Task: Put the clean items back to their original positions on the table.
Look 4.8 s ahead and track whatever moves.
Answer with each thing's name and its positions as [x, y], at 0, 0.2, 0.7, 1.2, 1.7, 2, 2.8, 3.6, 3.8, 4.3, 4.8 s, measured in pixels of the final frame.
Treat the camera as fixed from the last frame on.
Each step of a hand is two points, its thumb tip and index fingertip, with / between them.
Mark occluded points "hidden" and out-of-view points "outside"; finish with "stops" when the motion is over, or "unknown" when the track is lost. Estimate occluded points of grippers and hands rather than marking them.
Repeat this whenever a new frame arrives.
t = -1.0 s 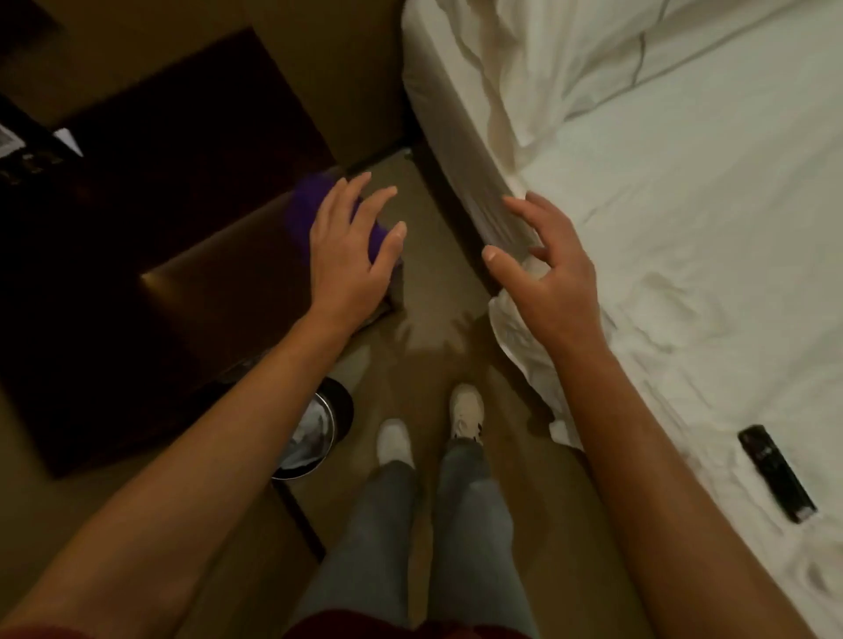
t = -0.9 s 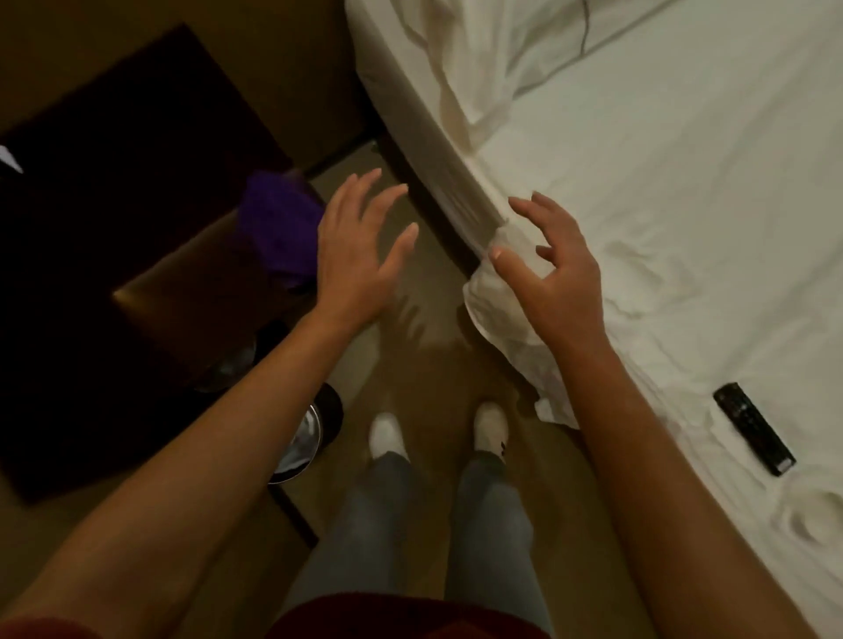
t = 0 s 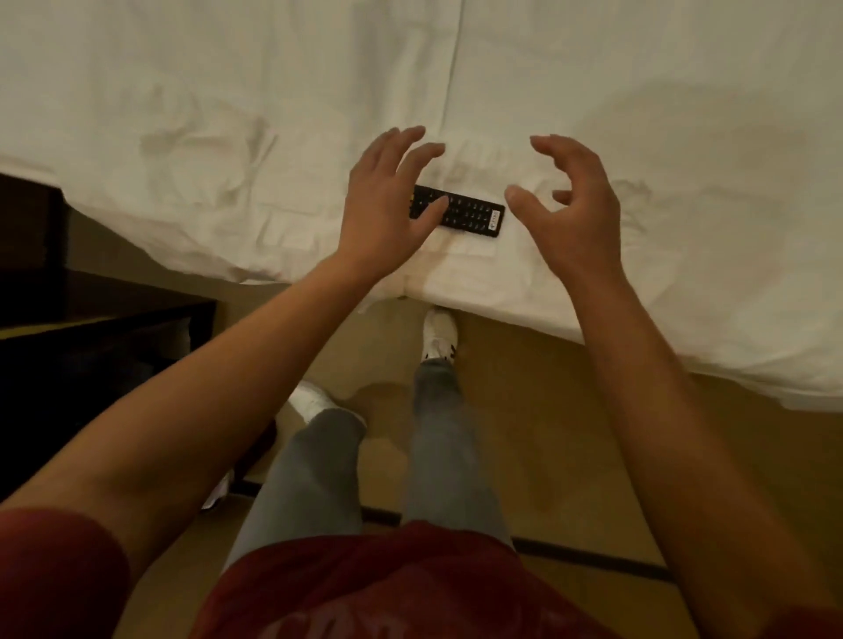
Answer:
black remote control: [441, 208] [441, 208] [441, 208] [441, 207] [447, 199] [428, 197] [165, 286] outside outside outside outside
round white ashtray: [564, 237] [564, 237] [564, 237] [563, 236] [585, 221] [561, 205] [283, 244] outside outside outside outside
left hand: [444, 198]/[433, 153] [472, 226]/[472, 184] [461, 236]/[475, 199] [465, 221]/[477, 189] [469, 212]/[482, 176] [451, 212]/[461, 168] [187, 291]/[175, 248] outside outside outside outside
right hand: [513, 186]/[534, 138] [563, 214]/[585, 176] [549, 251]/[586, 206] [535, 262]/[578, 203] [554, 240]/[600, 188] [529, 230]/[575, 169] [254, 285]/[273, 208] outside outside outside outside

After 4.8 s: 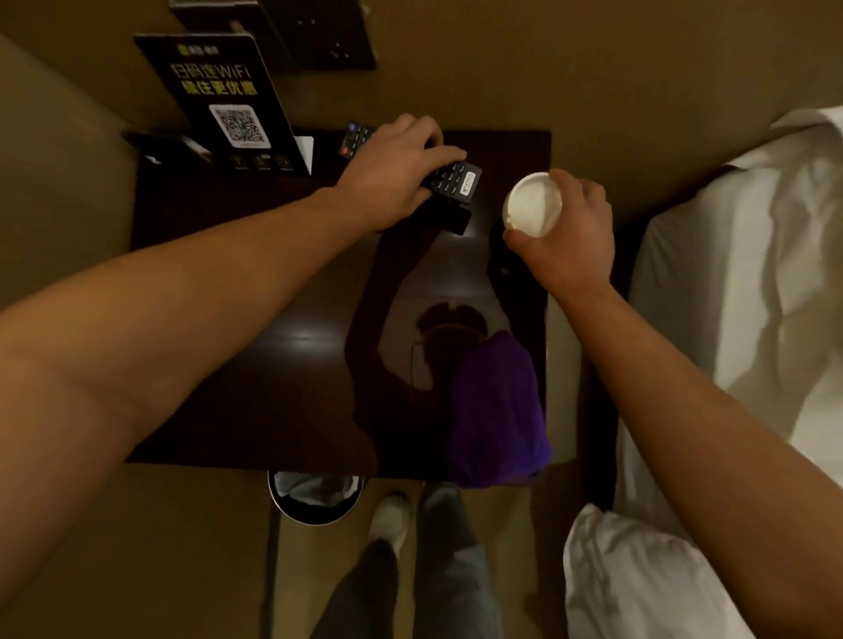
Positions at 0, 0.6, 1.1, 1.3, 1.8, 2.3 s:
round white ashtray: [537, 207] [513, 159] [498, 157] stops
left hand: [425, 191]/[457, 146] [422, 181]/[439, 129] [420, 180]/[436, 130] [422, 182]/[434, 132] [423, 184]/[438, 135] [429, 174]/[419, 124]
right hand: [510, 233]/[555, 172] [492, 192]/[526, 128] [477, 189]/[508, 130] [478, 189]/[508, 131] [477, 194]/[511, 127] [477, 184]/[514, 122]

